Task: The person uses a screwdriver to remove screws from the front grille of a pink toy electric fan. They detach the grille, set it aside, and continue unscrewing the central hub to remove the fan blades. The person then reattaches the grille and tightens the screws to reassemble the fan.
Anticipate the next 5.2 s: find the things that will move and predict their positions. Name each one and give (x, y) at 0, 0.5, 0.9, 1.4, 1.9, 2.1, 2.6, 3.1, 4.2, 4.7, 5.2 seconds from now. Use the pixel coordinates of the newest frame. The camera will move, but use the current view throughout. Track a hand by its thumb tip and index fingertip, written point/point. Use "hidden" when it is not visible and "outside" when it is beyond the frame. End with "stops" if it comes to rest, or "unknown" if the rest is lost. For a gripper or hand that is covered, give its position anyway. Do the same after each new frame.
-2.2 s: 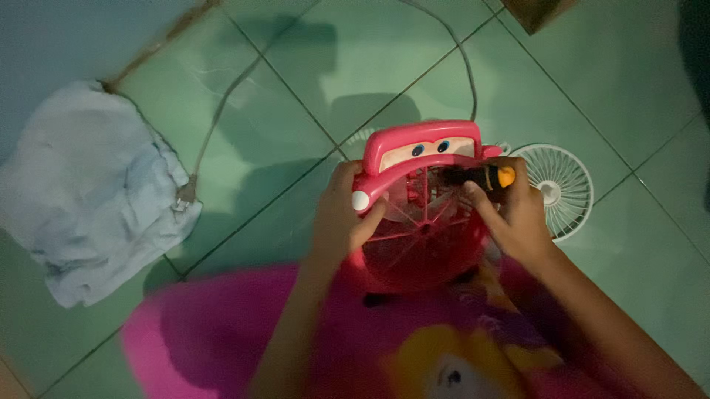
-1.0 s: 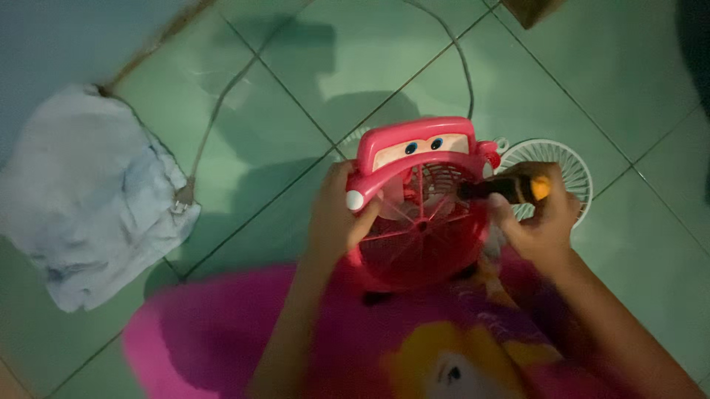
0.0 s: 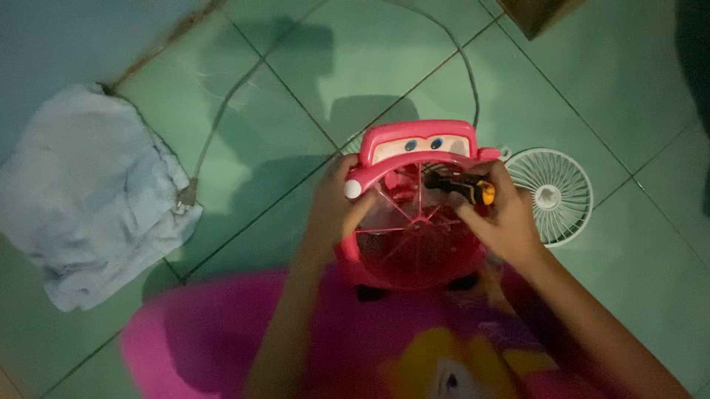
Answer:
pink car-shaped toy fan: (415, 208) (424, 208) (420, 208) (420, 205) (420, 205) (421, 206) (423, 206) stops
black and orange screwdriver: (446, 184) (482, 194) (430, 178) (428, 175) (424, 165) (422, 164) (427, 171) (442, 174) (430, 173) (437, 170) (433, 176)
left hand: (376, 191)/(363, 162) (383, 186)/(369, 154) (385, 188)/(371, 155) (387, 184)/(373, 150) (387, 179)/(373, 150) (389, 180)/(374, 148) (395, 184)/(378, 146) (399, 188)/(386, 149) (397, 189)/(381, 152) (399, 187)/(385, 151) (401, 191)/(381, 148)
right hand: (457, 198)/(473, 168) (499, 205)/(518, 181) (428, 186)/(447, 167) (427, 181)/(446, 168) (421, 182)/(433, 161) (420, 177)/(445, 160) (438, 197)/(441, 169) (475, 196)/(443, 175) (479, 177)/(442, 164) (446, 177)/(477, 160) (482, 192)/(444, 180)

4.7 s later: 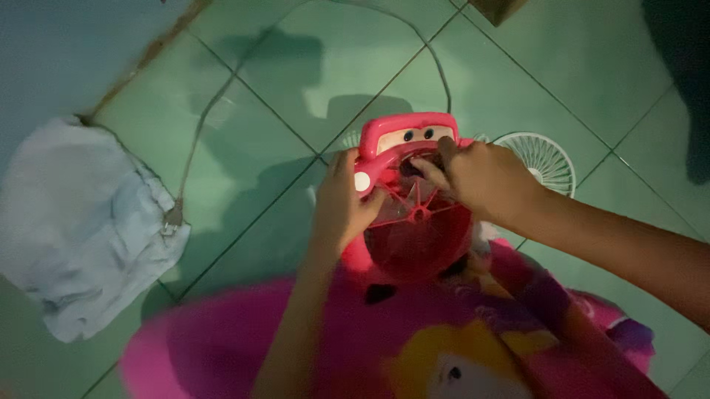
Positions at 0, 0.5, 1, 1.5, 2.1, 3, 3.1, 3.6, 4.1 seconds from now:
black and orange screwdriver: (412, 166) (407, 173) (410, 173) (400, 178) (405, 172) (415, 176) (415, 172) (412, 166) (413, 164)
right hand: (421, 172)/(450, 152) (457, 183)/(418, 175) (412, 185)/(412, 144) (444, 194)/(409, 179) (425, 195)/(427, 165) (426, 195)/(450, 164) (425, 194)/(442, 164) (430, 181)/(434, 148) (438, 176)/(451, 147)

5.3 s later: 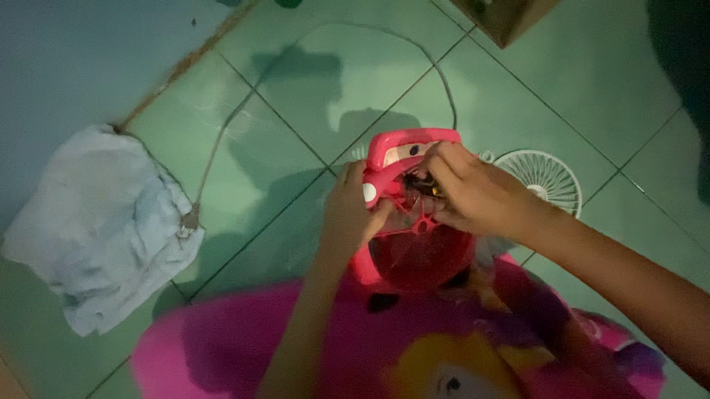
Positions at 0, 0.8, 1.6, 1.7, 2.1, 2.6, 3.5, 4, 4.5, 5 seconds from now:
pink car-shaped toy fan: (415, 215) (415, 217) (414, 216) (413, 216) (414, 214) (416, 213) (416, 214) (416, 214) (406, 215) (373, 230)
black and orange screwdriver: (419, 184) (414, 182) (412, 178) (414, 182) (416, 178) (420, 180) (423, 188) (429, 185) (535, 177) (538, 186)
left hand: (388, 201)/(365, 163) (387, 199)/(364, 162) (386, 198)/(366, 163) (384, 198)/(365, 162) (384, 199)/(364, 163) (387, 198)/(366, 162) (388, 197)/(370, 162) (389, 199)/(369, 165) (367, 202)/(353, 168) (317, 239)/(304, 204)
right hand: (431, 214)/(424, 172) (419, 202)/(425, 162) (421, 190)/(425, 164) (426, 207)/(424, 176) (412, 197)/(426, 162) (414, 198)/(420, 164) (419, 200)/(426, 175) (427, 202)/(439, 171) (580, 173)/(567, 181) (580, 183)/(566, 189)

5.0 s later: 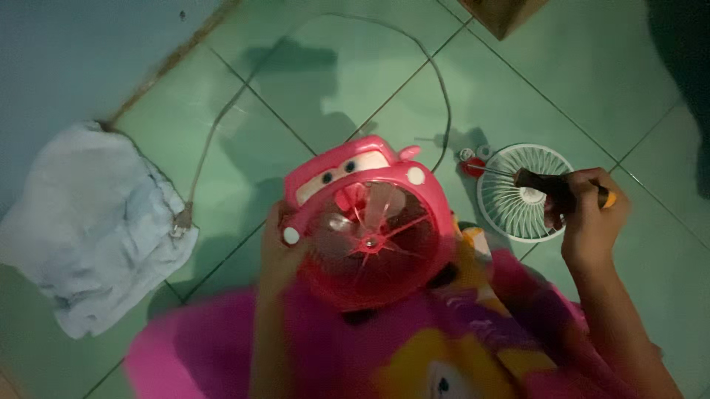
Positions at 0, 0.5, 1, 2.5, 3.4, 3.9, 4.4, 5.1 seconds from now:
pink car-shaped toy fan: (368, 227) (244, 252) (188, 254) (290, 225) (317, 211) (345, 197) stops
black and orange screwdriver: (536, 182) (520, 179) (449, 191) (440, 197) (441, 195) (447, 197) stops
left hand: (311, 237)/(298, 202) (189, 284)/(153, 248) (150, 306)/(123, 294) (234, 243)/(218, 227) (261, 215)/(246, 193) (290, 196)/(278, 177) stops
right hand: (579, 178)/(565, 184) (551, 178)/(543, 181) (458, 228)/(455, 196) (401, 221)/(393, 205) (462, 192)/(466, 186) (480, 175)/(485, 165) (480, 166)/(483, 157) (485, 180)/(483, 164)

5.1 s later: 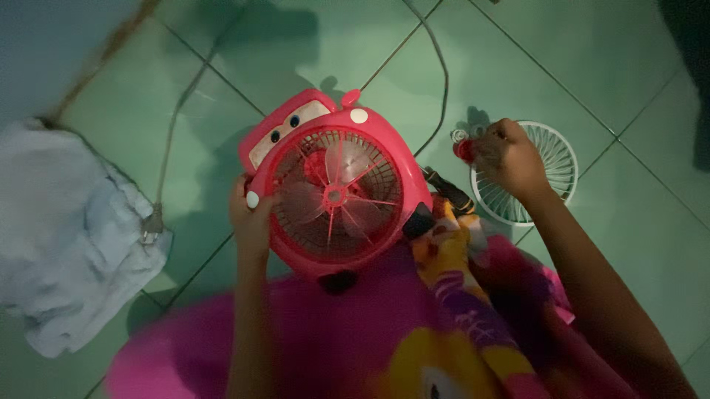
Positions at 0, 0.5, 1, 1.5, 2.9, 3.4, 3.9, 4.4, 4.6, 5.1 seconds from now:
left hand: (272, 195)/(257, 174) (275, 192)/(256, 172) (274, 193)/(252, 172) (278, 194)/(251, 174) (316, 236)/(253, 220) (307, 240)/(258, 235) (304, 240)/(266, 229) (303, 231)/(262, 217) (312, 230)/(280, 224) (296, 241)/(274, 228)
right hand: (479, 163)/(478, 146) (475, 164)/(473, 148) (481, 159)/(479, 139) (477, 172)/(476, 150) (499, 175)/(502, 166) (408, 217)/(420, 184) (401, 230)/(407, 196) (396, 235)/(414, 174) (400, 232)/(415, 166) (447, 225)/(459, 185)

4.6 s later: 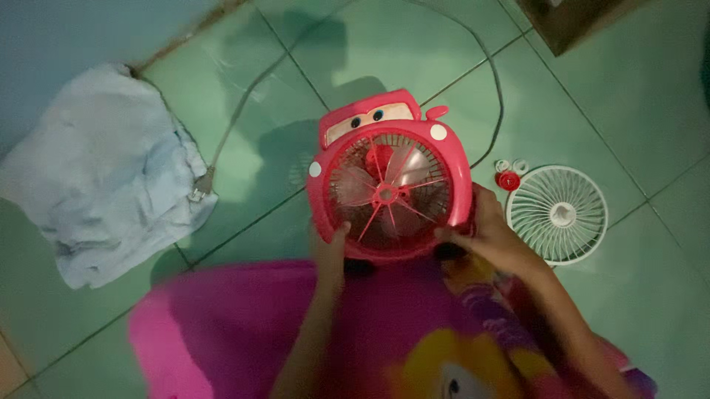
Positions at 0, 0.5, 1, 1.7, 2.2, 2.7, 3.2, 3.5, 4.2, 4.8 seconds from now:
pink car-shaped toy fan: (387, 181) (379, 185) (359, 193) (394, 206) (401, 202) (407, 205) stops
left hand: (349, 220)/(317, 210) (335, 226)/(313, 212) (319, 236)/(294, 212) (398, 266)/(367, 215) (405, 263)/(381, 206) (412, 261)/(389, 209) (421, 267)/(401, 213) (420, 266)/(400, 212) (419, 262)/(397, 209) (417, 265)/(393, 211)
right hand: (439, 236)/(462, 181) (476, 243)/(494, 209) (457, 210)/(465, 181) (424, 206)/(433, 181) (433, 195)/(450, 172) (448, 200)/(464, 176) (471, 197)/(475, 181) (465, 208)/(469, 176) (463, 195)/(466, 177) (448, 200)/(462, 176)

